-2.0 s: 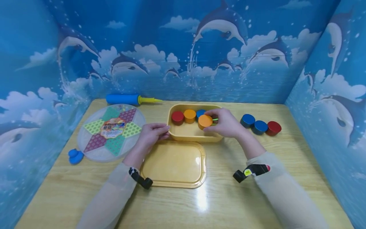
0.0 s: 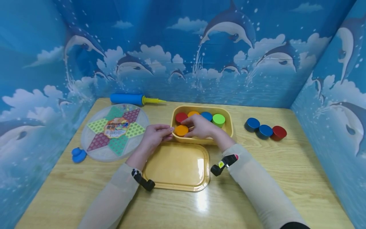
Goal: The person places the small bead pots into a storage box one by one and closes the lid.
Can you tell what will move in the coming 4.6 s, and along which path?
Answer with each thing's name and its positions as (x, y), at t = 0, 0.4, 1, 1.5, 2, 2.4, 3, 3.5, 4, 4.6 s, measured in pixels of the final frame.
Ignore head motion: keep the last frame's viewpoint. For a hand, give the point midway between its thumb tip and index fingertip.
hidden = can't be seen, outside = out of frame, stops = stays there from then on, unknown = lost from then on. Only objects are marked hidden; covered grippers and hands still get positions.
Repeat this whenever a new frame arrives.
right hand: (182, 130) (180, 130) (187, 127) (212, 124) (249, 121) (269, 122) (279, 128) (278, 129) (280, 128) (278, 123)

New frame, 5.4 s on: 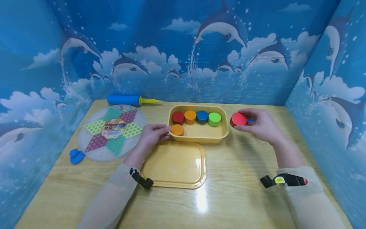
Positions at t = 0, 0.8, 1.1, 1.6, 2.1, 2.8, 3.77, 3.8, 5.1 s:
red-lidded bead pot: (238, 120) (209, 122) (202, 124) (195, 128) (193, 130) stops
right hand: (236, 119) (207, 121) (199, 124) (193, 127) (191, 129) (188, 129) (210, 121) (212, 121) (259, 126)

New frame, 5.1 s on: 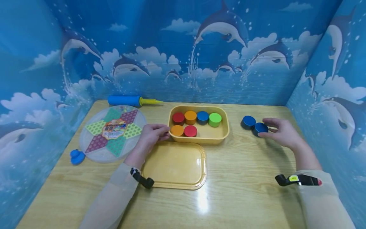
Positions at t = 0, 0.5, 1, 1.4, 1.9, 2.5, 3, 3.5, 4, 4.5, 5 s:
blue-lidded bead pot: (260, 130) (260, 129) (263, 124) (255, 120) (237, 119) (220, 122) (213, 124) (208, 127) (205, 130) stops
right hand: (260, 126) (260, 127) (262, 122) (254, 117) (236, 116) (219, 120) (212, 124) (207, 126) (204, 129) stops

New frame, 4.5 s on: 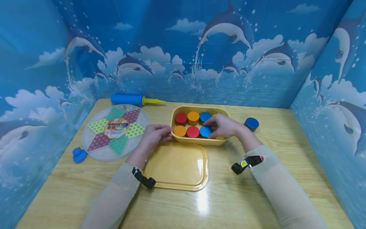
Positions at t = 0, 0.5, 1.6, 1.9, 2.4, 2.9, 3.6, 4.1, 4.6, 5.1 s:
blue-lidded bead pot: (251, 124) (251, 124) (251, 124) (251, 124) (253, 125) (253, 124) (240, 118) (225, 123) (220, 128) (220, 131)
right hand: (205, 131) (208, 130) (246, 112) (251, 116) (250, 122) (250, 121) (238, 117) (223, 122) (218, 129) (218, 131)

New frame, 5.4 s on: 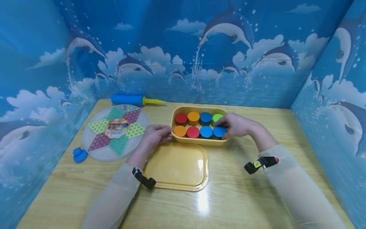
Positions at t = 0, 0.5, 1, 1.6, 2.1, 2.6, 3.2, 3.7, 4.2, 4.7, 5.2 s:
yellow storage box lid: (176, 166) (176, 166) (176, 166) (176, 166) (176, 166) (176, 166) (176, 166) (176, 166) (174, 167) (172, 166) (175, 157)
left hand: (171, 127) (171, 127) (171, 127) (171, 128) (164, 129) (149, 131) (140, 143) (141, 152) (143, 155) (142, 152) (142, 143)
right hand: (218, 132) (217, 133) (217, 132) (218, 129) (225, 126) (229, 128) (221, 148) (213, 156) (207, 161) (206, 160) (210, 152)

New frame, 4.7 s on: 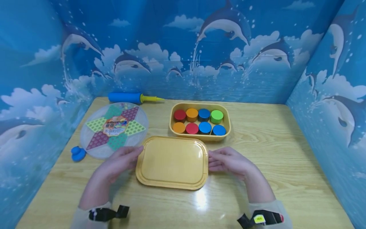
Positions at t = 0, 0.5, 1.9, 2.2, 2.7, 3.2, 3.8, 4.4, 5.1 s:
yellow storage box lid: (172, 162) (175, 154) (198, 109) (199, 106) (197, 107) (200, 105) (202, 112) (201, 115) (202, 115)
left hand: (141, 150) (142, 140) (162, 100) (161, 104) (156, 105) (167, 107) (169, 112) (173, 119) (175, 119)
right hand: (206, 156) (210, 148) (232, 101) (244, 103) (237, 103) (237, 100) (230, 111) (228, 119) (226, 121)

